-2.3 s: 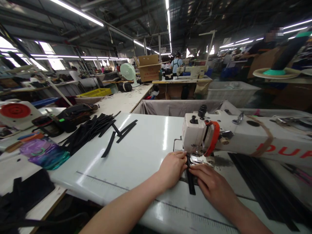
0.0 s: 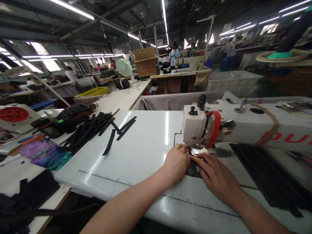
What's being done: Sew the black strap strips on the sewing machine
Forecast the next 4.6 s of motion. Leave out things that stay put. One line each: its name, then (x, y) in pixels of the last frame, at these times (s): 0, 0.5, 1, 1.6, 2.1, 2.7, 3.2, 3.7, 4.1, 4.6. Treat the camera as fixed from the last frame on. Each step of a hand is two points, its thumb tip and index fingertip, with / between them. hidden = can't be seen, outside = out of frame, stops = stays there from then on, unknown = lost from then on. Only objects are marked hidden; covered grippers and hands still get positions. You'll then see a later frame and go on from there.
black strap strip: (189, 151) (180, 135) (184, 136) (180, 140) (175, 136) (125, 132) stops
black strap strip: hidden hidden hidden hidden hidden (237, 154) (193, 186) (192, 178) (192, 176) (192, 176)
left hand: (191, 156)/(189, 158) (173, 145)/(181, 140) (183, 147)/(187, 146) (182, 148)/(186, 147) (176, 146)/(178, 145) (183, 150)/(188, 151) (189, 162)/(194, 155) (188, 158)/(188, 162) (189, 159)/(188, 162) (190, 160)/(189, 160)
right hand: (202, 166)/(191, 157) (202, 166)/(192, 158) (200, 166)/(190, 157) (199, 166)/(190, 158) (202, 166)/(194, 160) (248, 165)/(245, 168) (203, 187)/(184, 180) (199, 177)/(185, 165) (199, 174)/(187, 166) (201, 173)/(189, 166)

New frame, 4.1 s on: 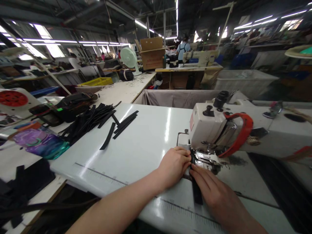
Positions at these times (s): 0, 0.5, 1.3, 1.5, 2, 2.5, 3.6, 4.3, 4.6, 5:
black strap strip: (195, 182) (195, 181) (193, 166) (193, 160) (193, 157) (194, 156) (174, 186) (193, 191) (194, 191) (194, 188)
left hand: (194, 162)/(191, 165) (194, 163)/(193, 163) (194, 162)/(194, 163) (194, 162)/(194, 164) (194, 161)/(194, 163) (195, 160)/(194, 161) (188, 154)/(186, 158) (193, 166)/(193, 164) stops
right hand: (204, 182)/(190, 171) (206, 181)/(192, 171) (206, 178)/(196, 176) (206, 174)/(194, 167) (205, 173)/(193, 164) (206, 173)/(193, 164) (205, 173)/(193, 162) (202, 173)/(195, 165) (202, 173)/(196, 166) (201, 174)/(194, 169)

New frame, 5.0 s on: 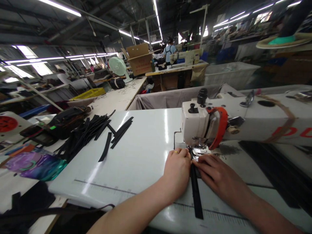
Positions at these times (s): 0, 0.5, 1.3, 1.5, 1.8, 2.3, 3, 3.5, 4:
black strap strip: (195, 184) (196, 187) (194, 171) (193, 166) (191, 157) (191, 153) (188, 155) (168, 137) (179, 190)
left hand: (192, 161)/(191, 161) (191, 161)/(191, 162) (189, 155)/(191, 157) (189, 156)/(190, 155) (189, 156)/(191, 157) (191, 155)/(190, 156) (186, 146)/(186, 150) (172, 138)/(171, 145) (193, 185)/(190, 197)
right hand: (199, 169)/(193, 165) (200, 170)/(191, 164) (204, 177)/(195, 178) (205, 176)/(195, 178) (202, 168)/(193, 164) (201, 167)/(191, 159) (201, 167)/(192, 159) (200, 168)/(193, 165) (199, 175)/(191, 164)

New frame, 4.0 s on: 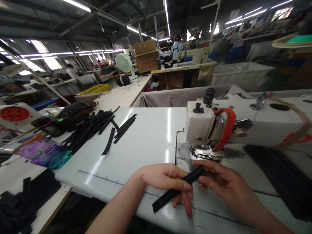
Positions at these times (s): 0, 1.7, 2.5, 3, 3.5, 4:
black strap strip: (178, 189) (108, 144) stops
black strap strip: hidden (201, 183) (199, 192) (198, 191) (200, 186) (196, 176)
left hand: (193, 185)/(189, 196) (201, 166)/(208, 167) (192, 157)/(195, 160) (193, 158)/(194, 161) (193, 156)/(192, 161) (192, 155)/(193, 160)
right hand: (199, 176)/(193, 164) (213, 194)/(192, 183) (206, 178)/(190, 166) (204, 177)/(191, 166) (206, 175)/(191, 164) (206, 172)/(194, 168)

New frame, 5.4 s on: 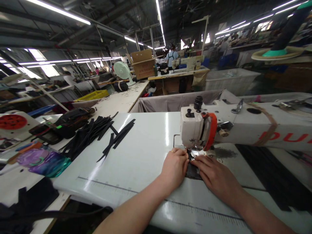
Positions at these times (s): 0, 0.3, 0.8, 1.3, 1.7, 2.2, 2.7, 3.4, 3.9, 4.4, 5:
black strap strip: (190, 157) (188, 157) (190, 177) (193, 179) (194, 178) (190, 166) (189, 157) (189, 154) (189, 153) (166, 147) (142, 141)
left hand: (187, 156)/(190, 160) (183, 149)/(185, 149) (187, 161)/(189, 164) (189, 162)/(191, 166) (190, 160)/(192, 165) (188, 158)/(190, 163) (190, 158)/(191, 161) (190, 158)/(192, 160) (190, 158)/(191, 162) (184, 150)/(186, 154) (187, 155)/(188, 156)
right hand: (201, 167)/(191, 162) (201, 167)/(190, 162) (197, 168)/(189, 162) (197, 168)/(190, 163) (198, 168)/(191, 162) (197, 175)/(195, 179) (196, 167)/(191, 163) (198, 165)/(190, 159) (197, 166)/(190, 160) unknown

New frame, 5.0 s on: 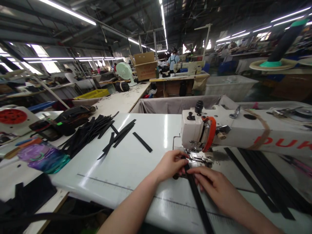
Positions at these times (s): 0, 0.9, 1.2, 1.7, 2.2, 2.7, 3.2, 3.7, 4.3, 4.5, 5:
black strap strip: (142, 142) (142, 142) (142, 142) (142, 142) (142, 142) (142, 142) (142, 142) (142, 142) (142, 142) (142, 142) (129, 144)
black strap strip: (198, 198) (191, 177) (192, 178) (191, 173) (191, 174) (189, 164) (189, 157) (189, 156) (189, 155) (188, 156) (170, 156)
left hand: (187, 157)/(188, 158) (186, 157)/(188, 159) (187, 158)/(189, 161) (188, 157)/(189, 160) (187, 157)/(190, 162) (187, 158)/(190, 163) (187, 159)/(189, 164) (189, 160)/(190, 164) (189, 159)/(189, 165) (189, 160)/(189, 163) (147, 142)/(150, 137)
right hand: (197, 175)/(188, 173) (198, 175)/(188, 168) (197, 175)/(188, 168) (200, 176)/(188, 168) (198, 173)/(187, 166) (201, 173)/(190, 171) (200, 170)/(189, 162) stops

